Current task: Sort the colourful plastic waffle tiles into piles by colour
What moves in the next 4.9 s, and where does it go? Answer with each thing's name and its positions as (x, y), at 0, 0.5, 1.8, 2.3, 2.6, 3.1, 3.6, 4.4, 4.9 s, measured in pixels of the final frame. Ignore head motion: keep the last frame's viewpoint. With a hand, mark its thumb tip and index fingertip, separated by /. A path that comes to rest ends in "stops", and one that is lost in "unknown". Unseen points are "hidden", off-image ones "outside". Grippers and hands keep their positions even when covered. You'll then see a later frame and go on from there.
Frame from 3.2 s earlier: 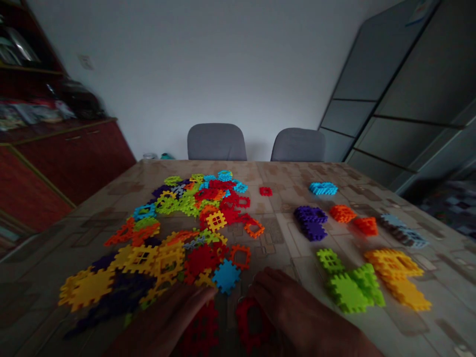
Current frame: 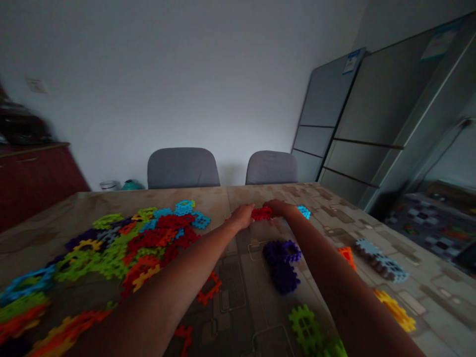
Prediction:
stack of red frame tiles: (266, 212) (267, 213) (257, 216) stops
right hand: (266, 218)/(265, 213) (265, 216)/(264, 211) (246, 218)/(244, 212) outside outside outside outside (185, 263)/(178, 253) unknown

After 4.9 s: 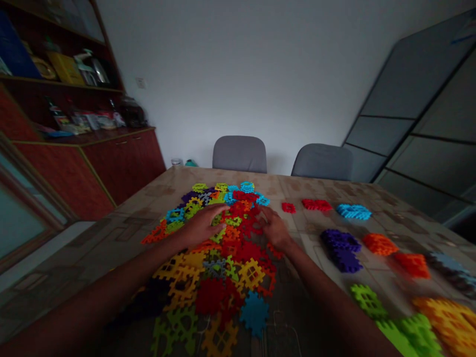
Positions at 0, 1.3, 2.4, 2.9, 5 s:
solid red waffle tile: (211, 296) (209, 308) outside outside (294, 349)
left hand: (228, 224)/(233, 212) (198, 346)/(221, 288) (266, 326)/(270, 294) (240, 280)/(255, 257) outside

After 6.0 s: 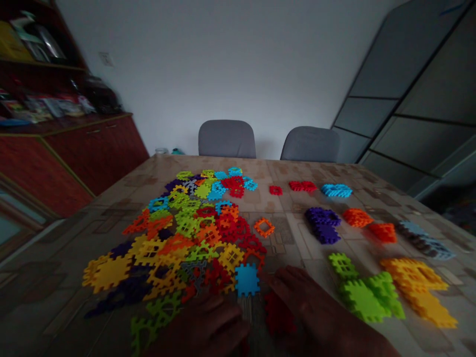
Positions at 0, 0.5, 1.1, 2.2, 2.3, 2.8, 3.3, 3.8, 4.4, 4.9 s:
red open frame tile: (239, 345) (233, 331) stops
red arch frame tile: hidden hidden hidden hidden hidden hidden hidden hidden (227, 210) (227, 316)
left hand: (242, 354)/(249, 317) (226, 229)/(234, 210) (231, 335)/(240, 285) outside/(252, 302) (246, 349)/(252, 301) (228, 234)/(240, 214) (224, 232)/(233, 220) (214, 210)/(225, 201) (229, 221)/(241, 217) (229, 304)/(244, 276)
right hand: (292, 333)/(256, 273) (279, 336)/(255, 275) (288, 333)/(257, 281) (288, 336)/(256, 277) (288, 337)/(255, 277) (274, 287)/(258, 267) (275, 284)/(256, 264) (272, 281)/(252, 266) (273, 278)/(256, 264) (264, 300)/(247, 283)

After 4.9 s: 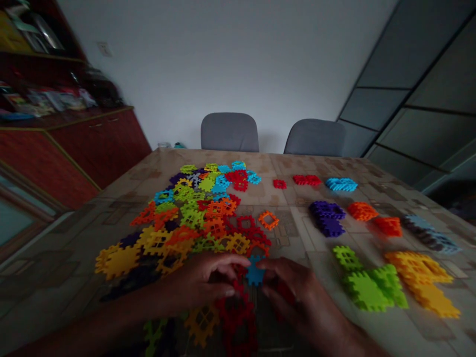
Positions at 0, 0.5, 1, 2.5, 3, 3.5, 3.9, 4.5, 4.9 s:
red arch frame tile: (234, 303) (240, 317) (235, 332) (238, 331) (237, 325) (234, 326) (242, 329) (239, 331) (239, 327)
left hand: (235, 292)/(249, 266) (239, 337)/(257, 292) (212, 310)/(235, 293) (222, 331)/(240, 302) (229, 341)/(246, 304) (235, 352)/(244, 301) (221, 345)/(231, 300) outside/(236, 289) outside/(238, 291)
right hand: (269, 289)/(253, 273) (271, 288)/(258, 276) (261, 325)/(254, 316) unknown

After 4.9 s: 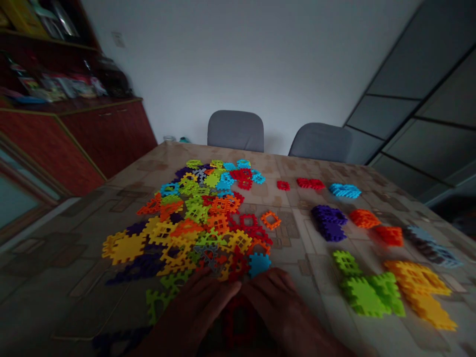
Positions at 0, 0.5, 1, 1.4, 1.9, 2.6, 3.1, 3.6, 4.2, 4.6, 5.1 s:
red square frame tile: (248, 221) (248, 221) (250, 222) (253, 220) (259, 261) (259, 261) (270, 297) (246, 312) (241, 319) (240, 320) (243, 327)
red arch cut-out tile: hidden (205, 207) (198, 204) (205, 230) (202, 260) (198, 263) (193, 270) (203, 276) (209, 275) (211, 276) (236, 302)
left hand: outside/(241, 285) (207, 211)/(216, 204) (205, 204)/(210, 203) (203, 232)/(213, 222) (201, 265)/(220, 243) (201, 268)/(214, 245) (194, 261)/(208, 254) (201, 266)/(207, 258) (203, 264)/(208, 256) (203, 263)/(208, 255) (232, 288)/(228, 280)
right hand: (244, 332)/(234, 295) (271, 254)/(246, 247) (251, 231)/(247, 220) (259, 220)/(253, 220) (273, 273)/(251, 248) (271, 277)/(244, 248) (264, 327)/(261, 275) (258, 349)/(245, 274) (240, 351)/(233, 281) (242, 342)/(230, 279) (236, 330)/(239, 274)

